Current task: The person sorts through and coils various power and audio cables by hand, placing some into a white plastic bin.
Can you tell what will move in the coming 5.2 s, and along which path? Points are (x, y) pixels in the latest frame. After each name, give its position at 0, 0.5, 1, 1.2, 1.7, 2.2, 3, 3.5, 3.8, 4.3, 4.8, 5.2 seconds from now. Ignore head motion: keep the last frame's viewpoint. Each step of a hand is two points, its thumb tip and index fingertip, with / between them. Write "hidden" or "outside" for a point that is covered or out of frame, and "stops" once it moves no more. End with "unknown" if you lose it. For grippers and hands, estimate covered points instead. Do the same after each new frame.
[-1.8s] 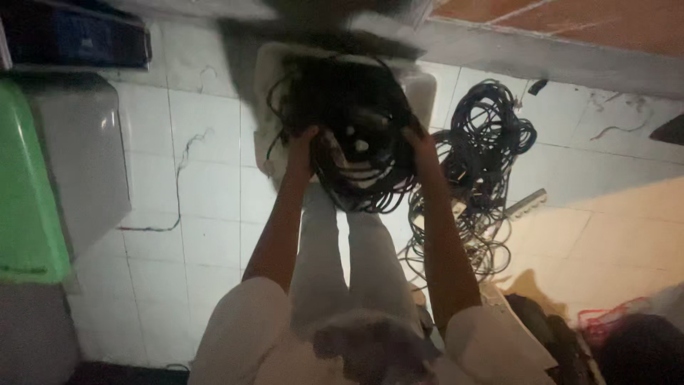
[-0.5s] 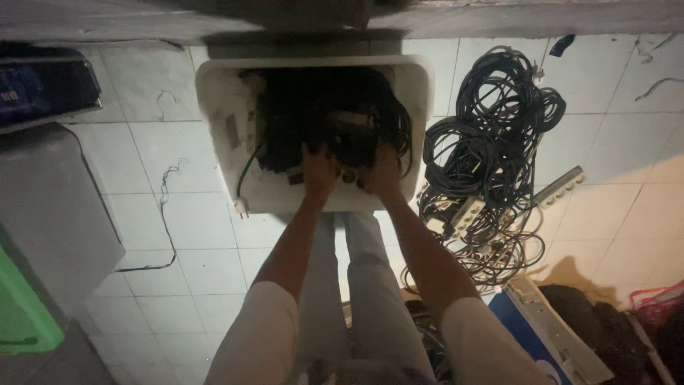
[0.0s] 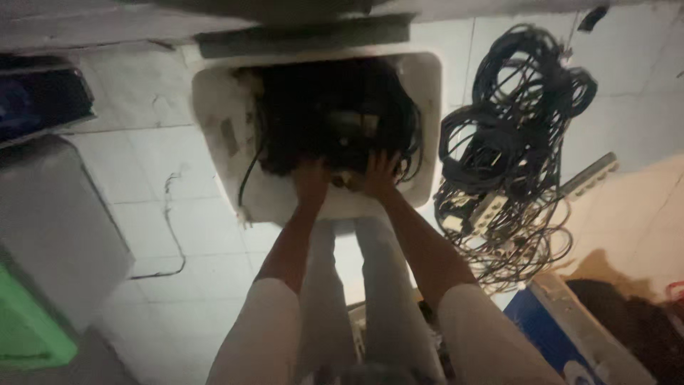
left hand: (326, 173)/(321, 159) (369, 202)/(366, 169) outside outside outside outside outside outside outside outside (631, 360)/(649, 353) (500, 285)/(504, 278)
right hand: (352, 190)/(369, 158) (383, 199)/(410, 168) outside outside outside outside outside outside outside outside (633, 370)/(653, 371) (500, 289)/(512, 288)

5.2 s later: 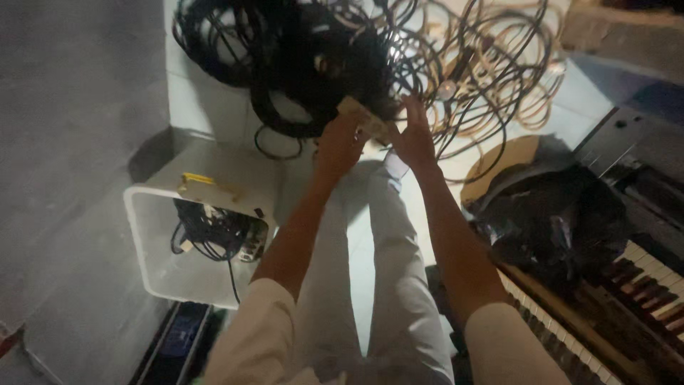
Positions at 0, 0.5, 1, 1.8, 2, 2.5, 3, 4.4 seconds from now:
thick black cable coil with socket strip: (294, 96) (294, 96) (315, 110) (353, 119) (352, 117) (368, 130) (367, 204) hidden
left hand: (368, 135)/(365, 117) (360, 142)/(359, 130) (352, 142)/(345, 125) (341, 138)/(326, 118) (337, 128)/(336, 122) (346, 139)/(344, 134) (335, 185)/(324, 167) outside
right hand: (391, 124)/(405, 95) (361, 148)/(367, 128) (351, 157)/(360, 143) (364, 225)/(375, 196) (362, 234)/(369, 211) (361, 231)/(368, 205) (399, 240)/(409, 212) unknown

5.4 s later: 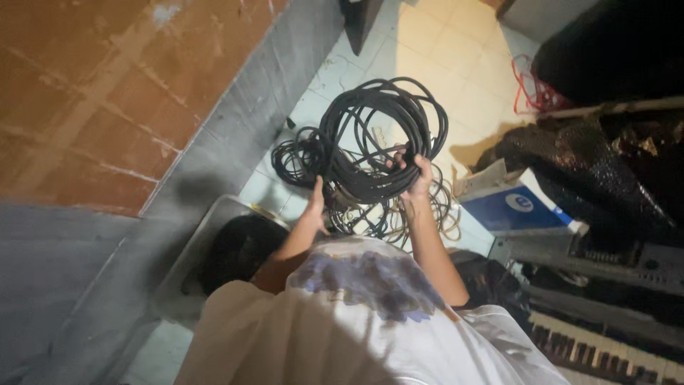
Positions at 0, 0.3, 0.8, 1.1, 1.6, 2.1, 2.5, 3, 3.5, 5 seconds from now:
thick black cable coil with socket strip: (378, 141) (366, 154) (331, 200) (295, 215) (223, 252) (215, 255) (227, 276) (268, 277) (282, 271) (252, 255)
left hand: (316, 175)/(318, 192) (302, 200)/(348, 190) (285, 243)/(304, 229) (261, 295)/(269, 278) (182, 376)/(194, 353) (147, 370)/(153, 357) (154, 360)/(166, 347) (221, 325)/(221, 320) (240, 312)/(242, 309) (220, 315)/(214, 309)
right hand: (418, 157)/(400, 149) (412, 175)/(399, 167) (386, 226)/(373, 224) (338, 248)/(326, 255) (208, 302)/(210, 293) (169, 298)/(171, 293) (173, 301)/(171, 298) (218, 284)/(221, 280) (238, 276)/(240, 271) (222, 296)/(218, 279)

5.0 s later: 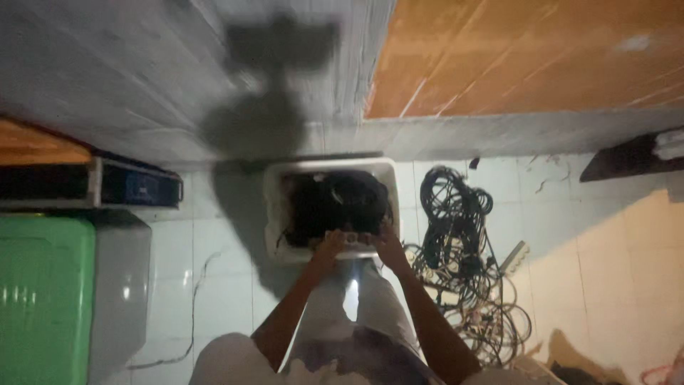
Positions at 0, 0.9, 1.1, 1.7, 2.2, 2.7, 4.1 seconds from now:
left hand: (344, 242)/(340, 229) (476, 351)/(484, 318) outside/(535, 370) outside outside outside outside
right hand: (370, 235)/(380, 217) (481, 345)/(524, 322) outside outside outside outside outside

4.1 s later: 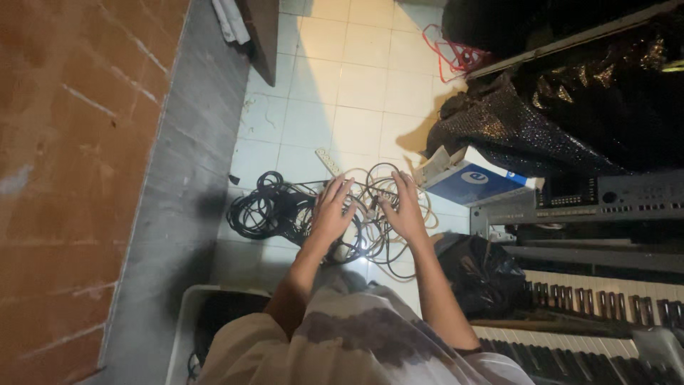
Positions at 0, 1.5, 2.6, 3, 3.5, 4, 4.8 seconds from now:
white labelled power strip with black cord: (319, 320) (319, 320) (348, 249) (355, 251) (351, 239) (360, 231) (350, 267)
left hand: (356, 206)/(352, 179) (352, 224)/(348, 215) (346, 246)/(344, 245) (344, 251)/(346, 247) (343, 240)/(344, 234) (338, 242)/(339, 235) (337, 257)/(333, 249)
right hand: (381, 200)/(396, 172) (362, 221)/(366, 210) (345, 252)/(353, 248) (352, 245)/(358, 238) (350, 231)/(361, 222) (369, 239)/(377, 224) (351, 225)/(385, 202)

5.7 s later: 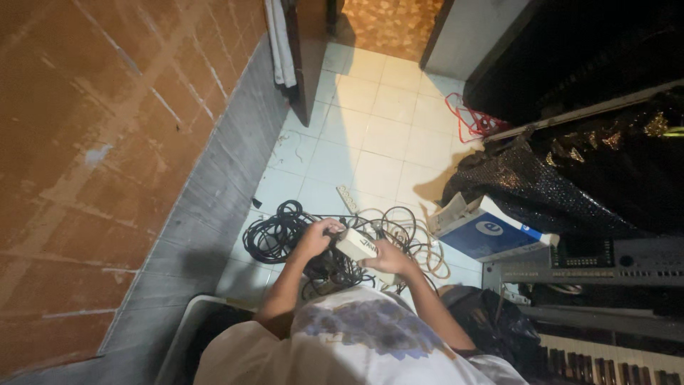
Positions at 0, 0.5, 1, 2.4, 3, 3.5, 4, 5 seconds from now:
white labelled power strip with black cord: (366, 255) (369, 244) (387, 230) (318, 301) (330, 242) (357, 323) (352, 312) (374, 257)
left hand: (333, 238)/(340, 228) (364, 248)/(368, 241) (370, 295)/(360, 293) (321, 294)/(319, 277) (319, 298)/(316, 296) (325, 295)/(316, 296) (338, 303)/(340, 288) (302, 288)/(301, 303)
right hand: (362, 265)/(360, 254) (367, 248)/(360, 238) (389, 252)/(392, 211) (328, 341)/(311, 309) (327, 266)/(339, 242) (362, 334)/(353, 317) (347, 339)/(338, 323) (360, 263)/(357, 251)

